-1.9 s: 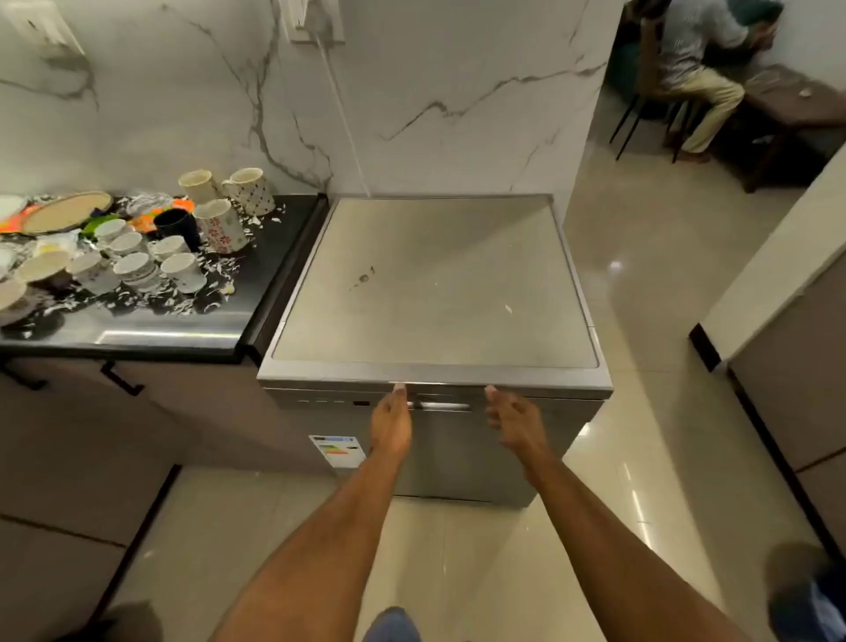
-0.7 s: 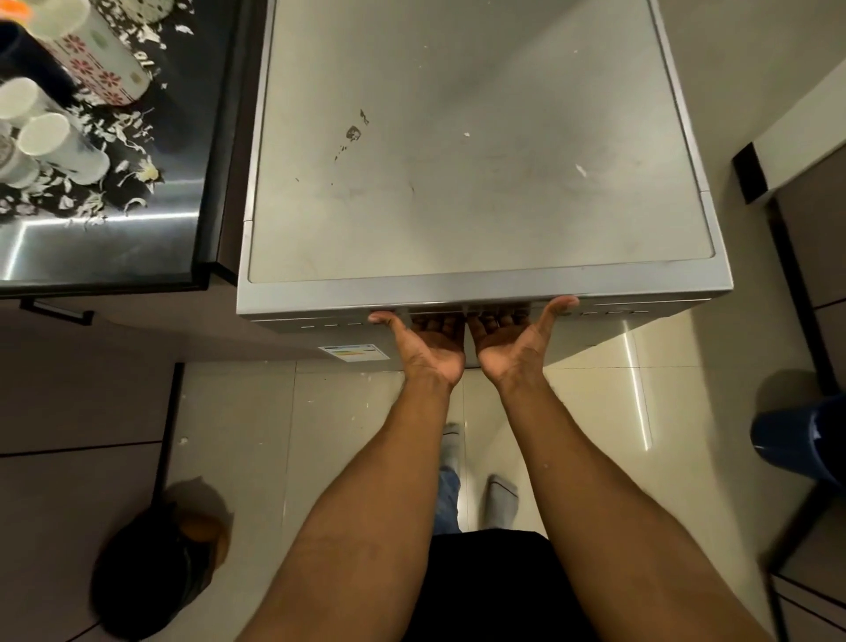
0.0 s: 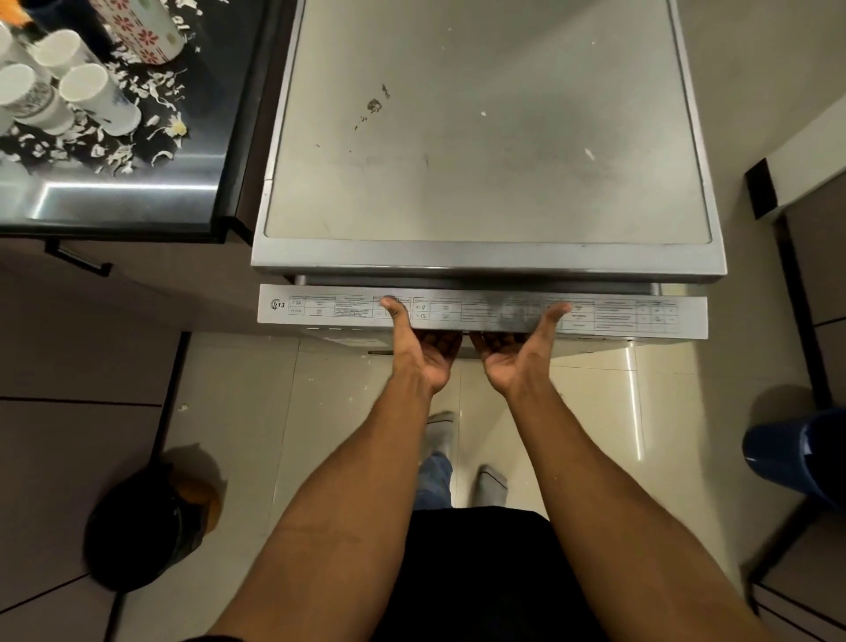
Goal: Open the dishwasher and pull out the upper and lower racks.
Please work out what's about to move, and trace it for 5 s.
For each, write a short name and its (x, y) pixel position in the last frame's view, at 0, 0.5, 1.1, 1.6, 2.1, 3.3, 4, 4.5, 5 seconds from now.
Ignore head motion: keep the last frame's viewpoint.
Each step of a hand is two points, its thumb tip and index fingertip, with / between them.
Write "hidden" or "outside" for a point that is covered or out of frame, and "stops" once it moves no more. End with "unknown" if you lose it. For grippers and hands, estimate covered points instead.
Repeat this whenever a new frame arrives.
stainless steel dishwasher door: (473, 320) (473, 347) (476, 395) (467, 411) (463, 434) stops
left hand: (390, 291)/(447, 306) (388, 379)/(436, 383) (388, 468)/(425, 460) (413, 508)/(421, 516) (412, 560)/(401, 563) (419, 569)/(414, 571) (418, 559)/(416, 557) (424, 564)/(424, 570) (436, 531)/(425, 506)
right hand: (560, 298)/(513, 303) (544, 377)/(506, 381) (513, 463)/(512, 474) (508, 527)/(531, 528) (497, 573)/(511, 570) (479, 576)/(485, 572) (475, 567)/(478, 569) (467, 568)/(469, 577) (462, 529)/(479, 518)

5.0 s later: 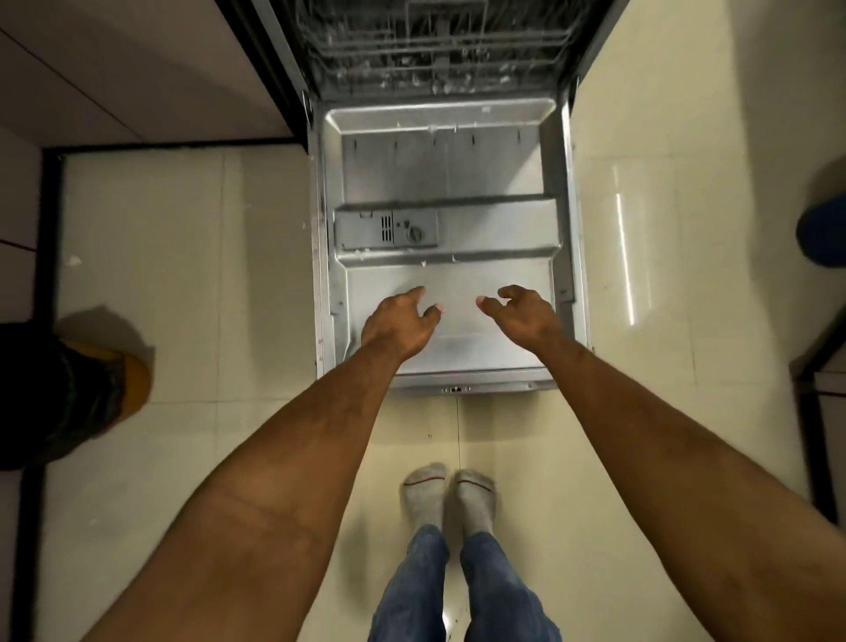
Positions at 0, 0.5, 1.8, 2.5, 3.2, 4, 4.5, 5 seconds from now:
lower wire dish rack with tines: (443, 46) (443, 46) (444, 6) (442, 27) (443, 79) (452, 160) (454, 200) (453, 206)
left hand: (439, 304)/(419, 285) (450, 152)/(429, 139) (432, 21)/(429, 21) (431, 71)/(438, 69) (434, 173)/(440, 173) (433, 274)/(443, 275) (439, 327)/(449, 327) (442, 329)/(451, 332)
right hand: (479, 296)/(498, 294) (498, 146)/(515, 148) (443, 15)/(444, 11) (448, 59)/(450, 67) (455, 154)/(463, 166) (461, 266)/(468, 264) (462, 314)/(472, 319) (463, 325)/(472, 327)

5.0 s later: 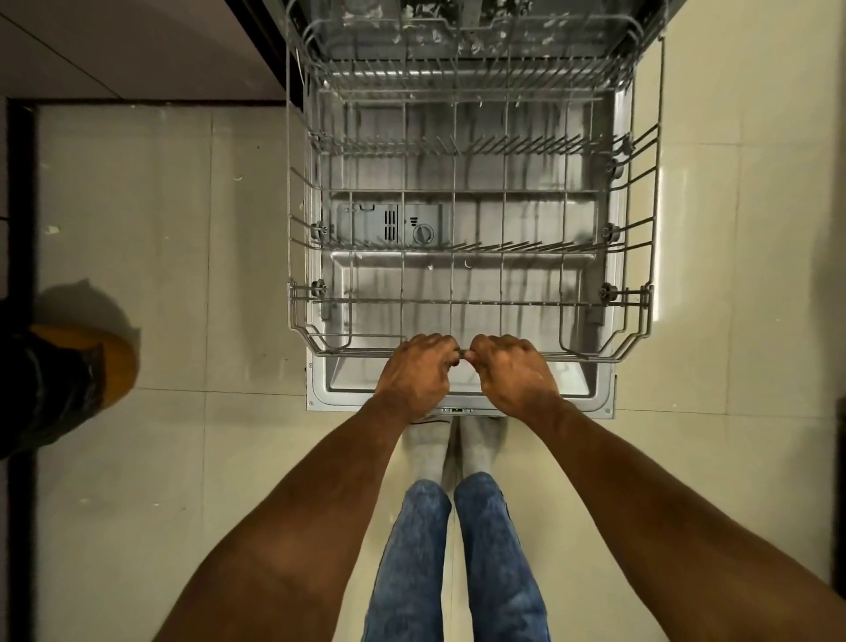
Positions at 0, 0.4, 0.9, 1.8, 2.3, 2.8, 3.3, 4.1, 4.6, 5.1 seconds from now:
left hand: (443, 357)/(453, 359) (451, 321)/(442, 287) (483, 130)/(465, 72) outside outside outside outside (501, 62)/(443, 97) (488, 158)/(443, 179) (493, 285)/(435, 288)
right hand: (469, 353)/(480, 355) (476, 319)/(481, 301) (523, 115)/(532, 101) outside outside outside outside (547, 65)/(609, 92) (556, 167)/(608, 172) (550, 296)/(604, 291)

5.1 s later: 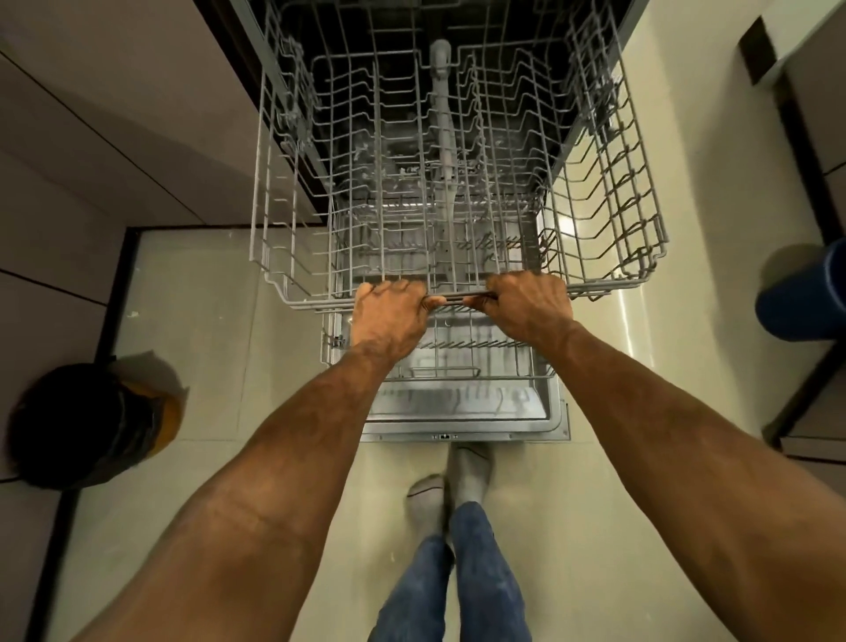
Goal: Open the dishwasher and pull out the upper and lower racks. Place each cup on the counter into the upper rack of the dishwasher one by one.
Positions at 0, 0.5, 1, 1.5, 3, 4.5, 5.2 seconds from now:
upper wire dish rack with spray arm: (449, 159) (444, 177) (444, 174) (435, 167) stops
left hand: (441, 295)/(415, 304) (429, 327)/(405, 329) (431, 329)/(405, 333) (412, 323)/(403, 298) unknown
right hand: (467, 298)/(498, 300) (456, 330)/(488, 331) (459, 330)/(491, 336) (480, 317)/(494, 296) unknown

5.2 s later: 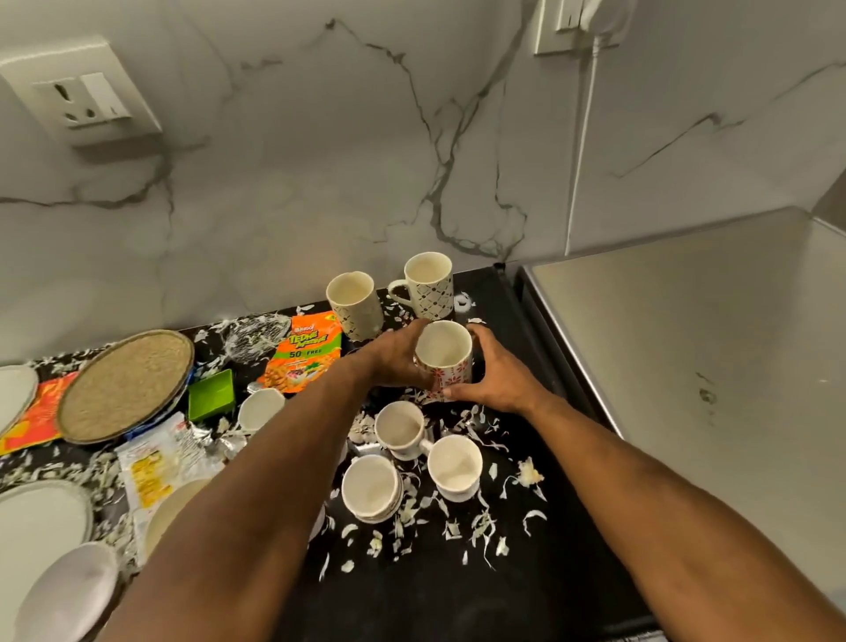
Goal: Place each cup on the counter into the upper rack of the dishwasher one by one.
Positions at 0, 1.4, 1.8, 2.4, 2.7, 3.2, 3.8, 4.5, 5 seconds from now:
white mug with red flowers: (444, 357) (795, 576) outside outside outside outside outside outside outside
left hand: (436, 386)/(431, 323) (806, 601)/(815, 526) outside outside outside outside outside outside outside
right hand: (442, 395)/(467, 326) (750, 580)/(838, 553) outside outside outside outside outside outside outside

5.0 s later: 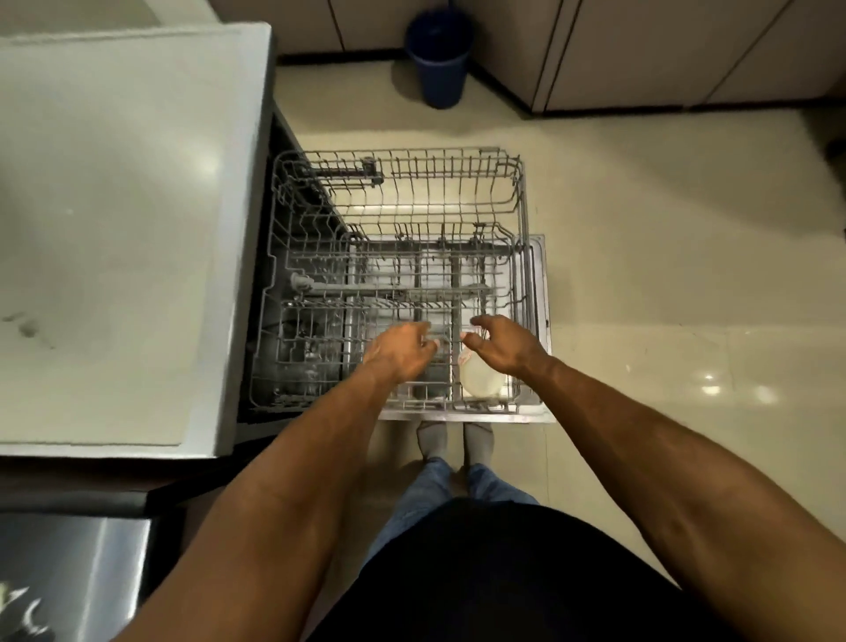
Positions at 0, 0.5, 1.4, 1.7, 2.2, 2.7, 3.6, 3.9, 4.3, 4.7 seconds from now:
white mug with black lattice pattern: outside outside outside outside outside outside outside outside outside (102, 458)
left hand: (436, 338)/(429, 323) (312, 305)/(279, 267) outside outside outside outside outside outside outside outside/(35, 483)
right hand: (462, 333)/(474, 320) (337, 286)/(338, 244) outside outside outside outside outside outside outside outside/(78, 428)

